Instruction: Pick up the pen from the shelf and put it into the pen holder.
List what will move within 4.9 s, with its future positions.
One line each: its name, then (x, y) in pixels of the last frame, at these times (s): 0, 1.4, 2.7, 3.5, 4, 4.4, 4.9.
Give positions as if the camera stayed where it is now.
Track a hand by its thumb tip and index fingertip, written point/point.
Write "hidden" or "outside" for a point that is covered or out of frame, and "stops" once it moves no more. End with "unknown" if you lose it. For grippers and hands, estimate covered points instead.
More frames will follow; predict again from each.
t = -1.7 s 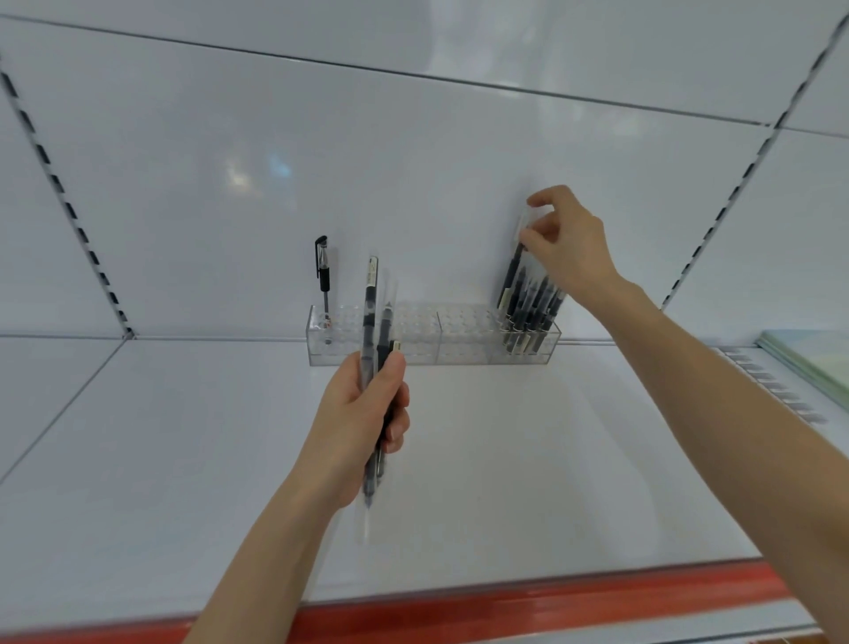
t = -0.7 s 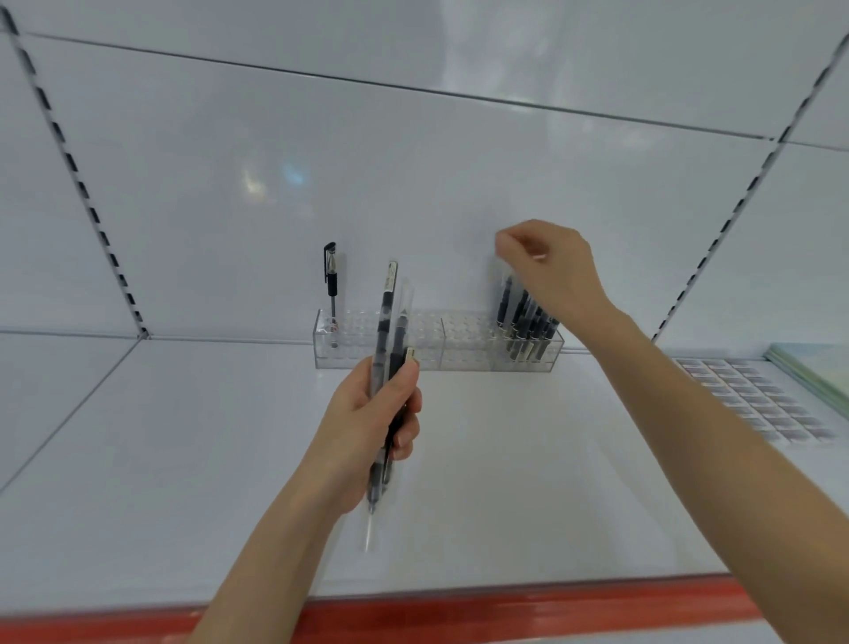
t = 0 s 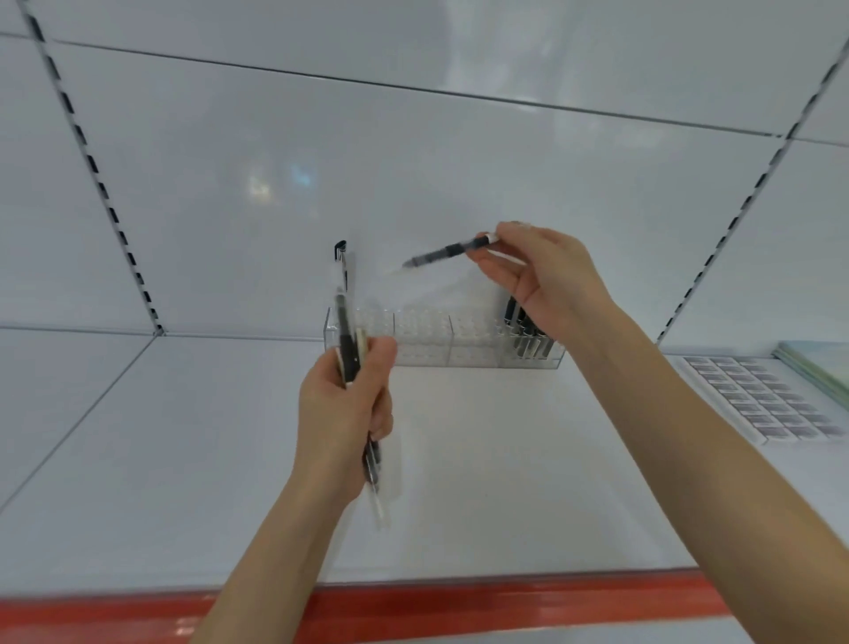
black pen with clear cap: (448, 251) (527, 277) hidden hidden hidden hidden hidden
black pen with clear cap: hidden (398, 396) (416, 358) (546, 278) (526, 305) (523, 311) (520, 317)
black pen with clear cap: (348, 348) (362, 336) (341, 331) (385, 352) (387, 361) (393, 357) (389, 346)
black pen with clear cap: (369, 432) (372, 422) (367, 383) (382, 411) (384, 410) (385, 405) (378, 403)
left hand: (391, 339)/(375, 371) (391, 342)/(381, 308) (364, 306)/(355, 303) (396, 336)/(408, 331) (393, 334)/(400, 313) (404, 336)/(407, 316) (393, 336)/(390, 310)
right hand: (497, 226)/(496, 232) (535, 233)/(536, 211) (477, 291)/(478, 308) (579, 234)/(589, 208) (546, 255)/(542, 247) (546, 252)/(536, 259) (539, 263)/(541, 247)

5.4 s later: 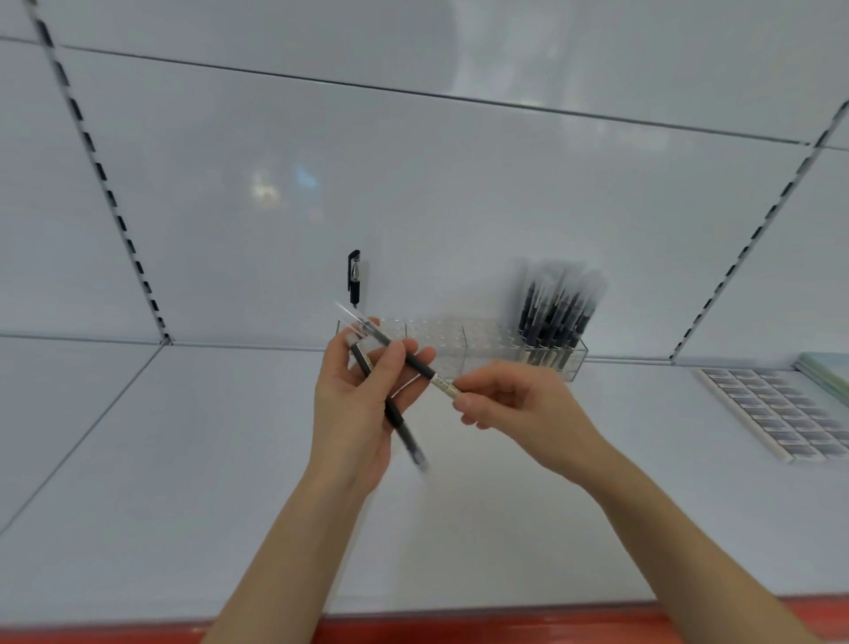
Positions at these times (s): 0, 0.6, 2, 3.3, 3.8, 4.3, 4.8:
black pen with clear cap: (405, 356) (434, 383) (528, 303) hidden hidden hidden hidden
black pen with clear cap: (391, 409) (367, 414) (387, 414) (436, 358) (549, 281) (531, 304) (526, 319)
left hand: (398, 339)/(389, 323) (375, 342)/(378, 333) (382, 333)/(395, 337) (375, 343)/(378, 342) (455, 470)/(441, 428) stops
right hand: (455, 401)/(451, 390) (461, 397)/(460, 407) (536, 254)/(528, 248) (517, 366)/(500, 365) (579, 235)/(585, 211) (553, 259)/(549, 254) (540, 277)/(537, 279)

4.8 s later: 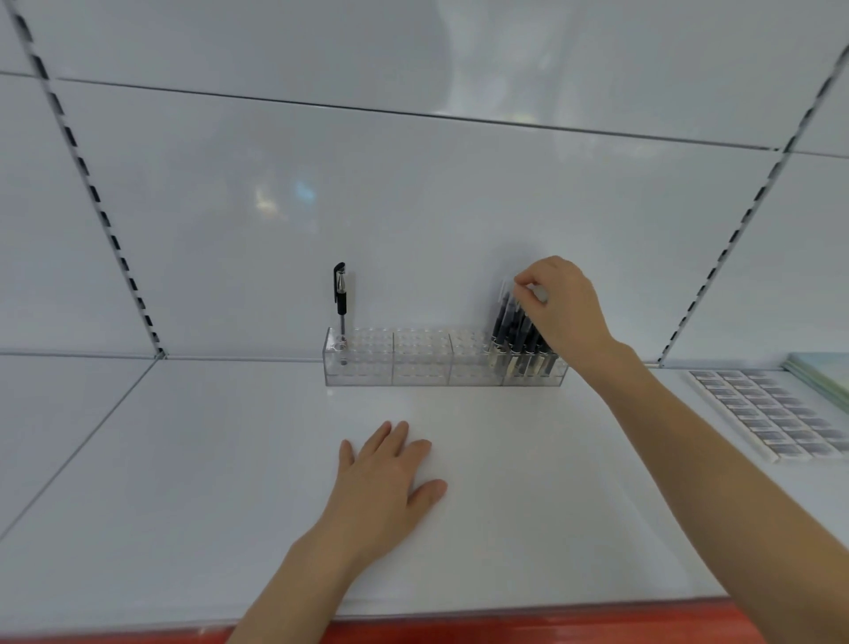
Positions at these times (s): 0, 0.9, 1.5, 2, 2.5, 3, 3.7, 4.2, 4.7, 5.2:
left hand: (440, 474)/(430, 431) (210, 566)/(190, 522) unknown
right hand: (522, 284)/(520, 286) (372, 440)/(360, 395) outside outside outside outside outside outside outside outside

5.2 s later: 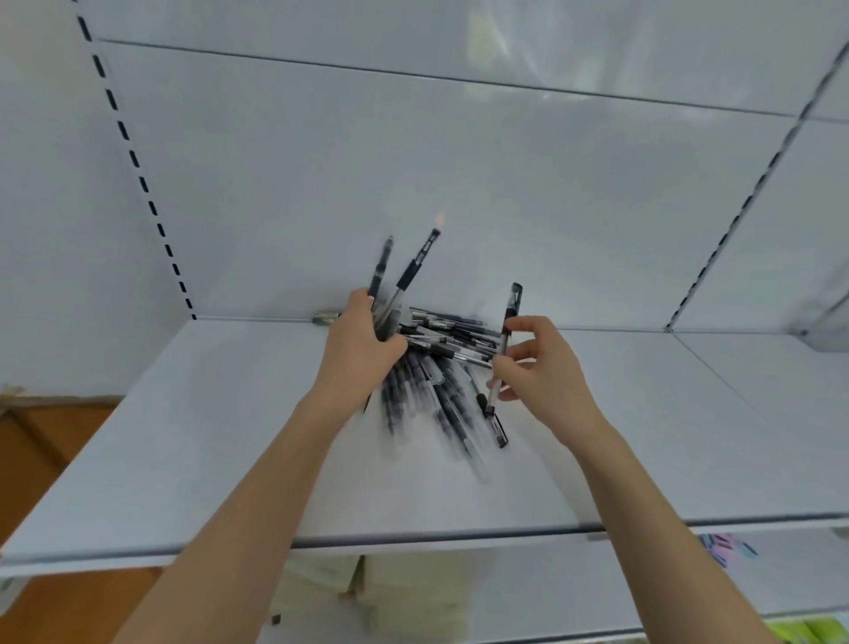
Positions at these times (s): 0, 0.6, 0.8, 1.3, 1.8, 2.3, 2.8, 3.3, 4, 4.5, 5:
gel pen with black grip and clip: (504, 345) (476, 317) (481, 323) (666, 365) outside outside outside outside outside stops
gel pen with black grip and clip: (407, 277) (294, 236) (349, 257) (536, 337) (841, 436) outside outside outside outside outside outside
black pen with clear cap: (379, 272) (324, 246) (381, 275) (576, 349) outside outside outside outside outside outside outside
left hand: (399, 331)/(384, 311) (362, 274)/(355, 286) (411, 306)/(401, 334) (589, 420)/(587, 433) outside outside outside outside outside outside outside
right hand: (498, 356)/(498, 324) (471, 339)/(471, 298) (472, 333)/(475, 317) (671, 356)/(662, 347) outside outside outside outside outside outside outside

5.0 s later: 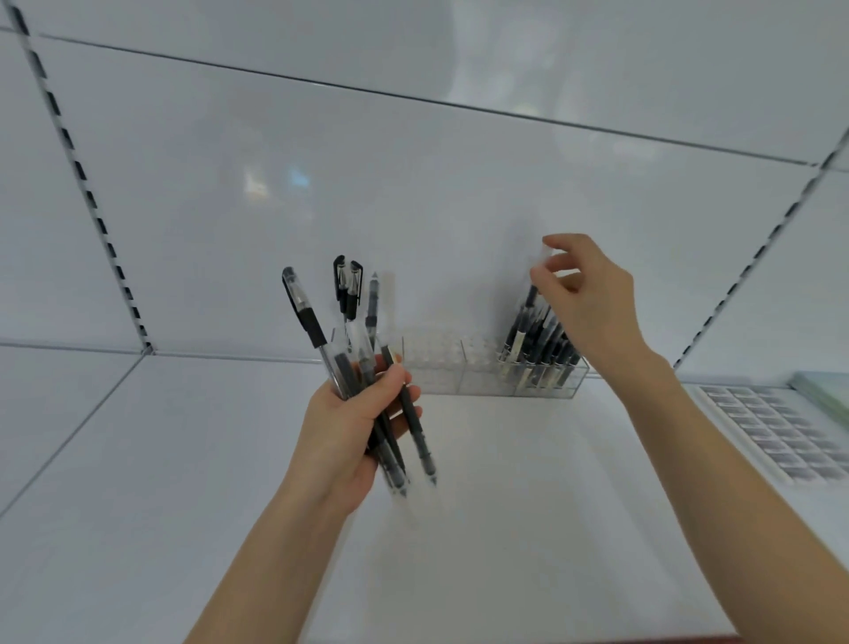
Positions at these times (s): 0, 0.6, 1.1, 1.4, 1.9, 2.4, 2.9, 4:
gel pen with black grip and clip: (316, 335) (319, 337) (319, 335) (303, 331) (324, 329) (327, 337) (326, 343) (362, 341)
black pen with clear cap: (527, 312) (527, 328) (523, 341) hidden hidden hidden hidden hidden
black pen with clear cap: (411, 418) (419, 418) (420, 420) (420, 396) (514, 303) (516, 292) (506, 318) (506, 337)
black pen with clear cap: (371, 319) (373, 321) (376, 318) (354, 314) (384, 329) (411, 333) (410, 340) (481, 328)
black pen with clear cap: (373, 432) (378, 434) (377, 432) (376, 414) (374, 427) (372, 432) (372, 437) (394, 445)
left hand: (403, 367)/(408, 362) (409, 369)/(411, 359) (411, 367)/(412, 359) (404, 348)/(403, 343) (395, 352)/(406, 362) (401, 366)/(404, 368) (401, 371)/(405, 370) (429, 375)/(439, 371)
right hand: (539, 262)/(541, 236) (542, 284)/(542, 262) (538, 299)/(540, 278) (437, 400)/(443, 418) (555, 273)/(544, 263) (532, 243)/(532, 227) (531, 262)/(523, 272) (529, 270)/(530, 257)

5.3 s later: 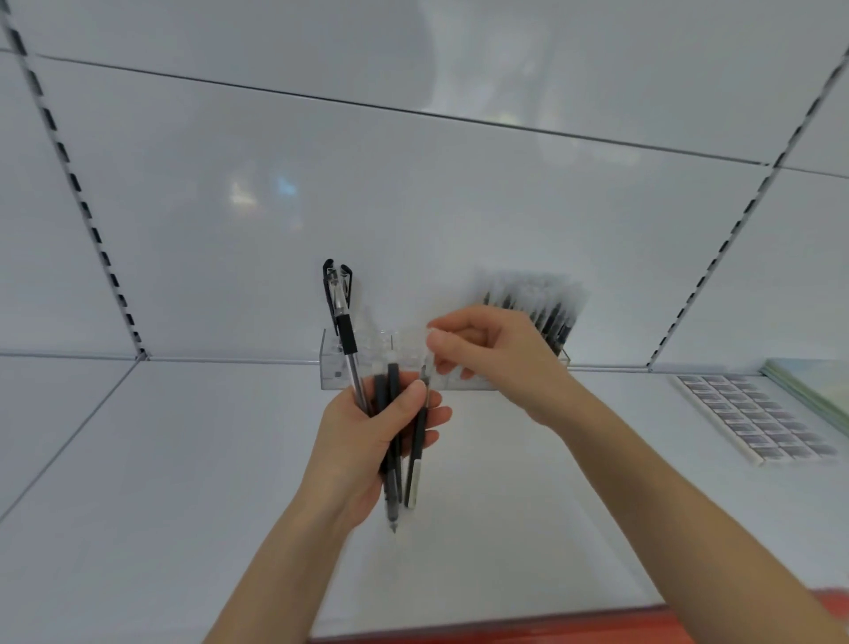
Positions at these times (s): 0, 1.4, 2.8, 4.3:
gel pen with black grip and clip: (348, 343) (290, 340) (301, 342) (353, 350)
black pen with clear cap: (395, 425) (376, 397) (478, 310) (470, 325)
black pen with clear cap: (386, 451) (366, 422) (361, 436) (489, 303)
left hand: (420, 384)/(426, 379) (346, 343)/(349, 326) (344, 349)/(357, 342) (347, 351)/(374, 366)
right hand: (423, 337)/(422, 331) (441, 367)/(442, 388) (496, 264)/(485, 274) (501, 241)/(498, 231)

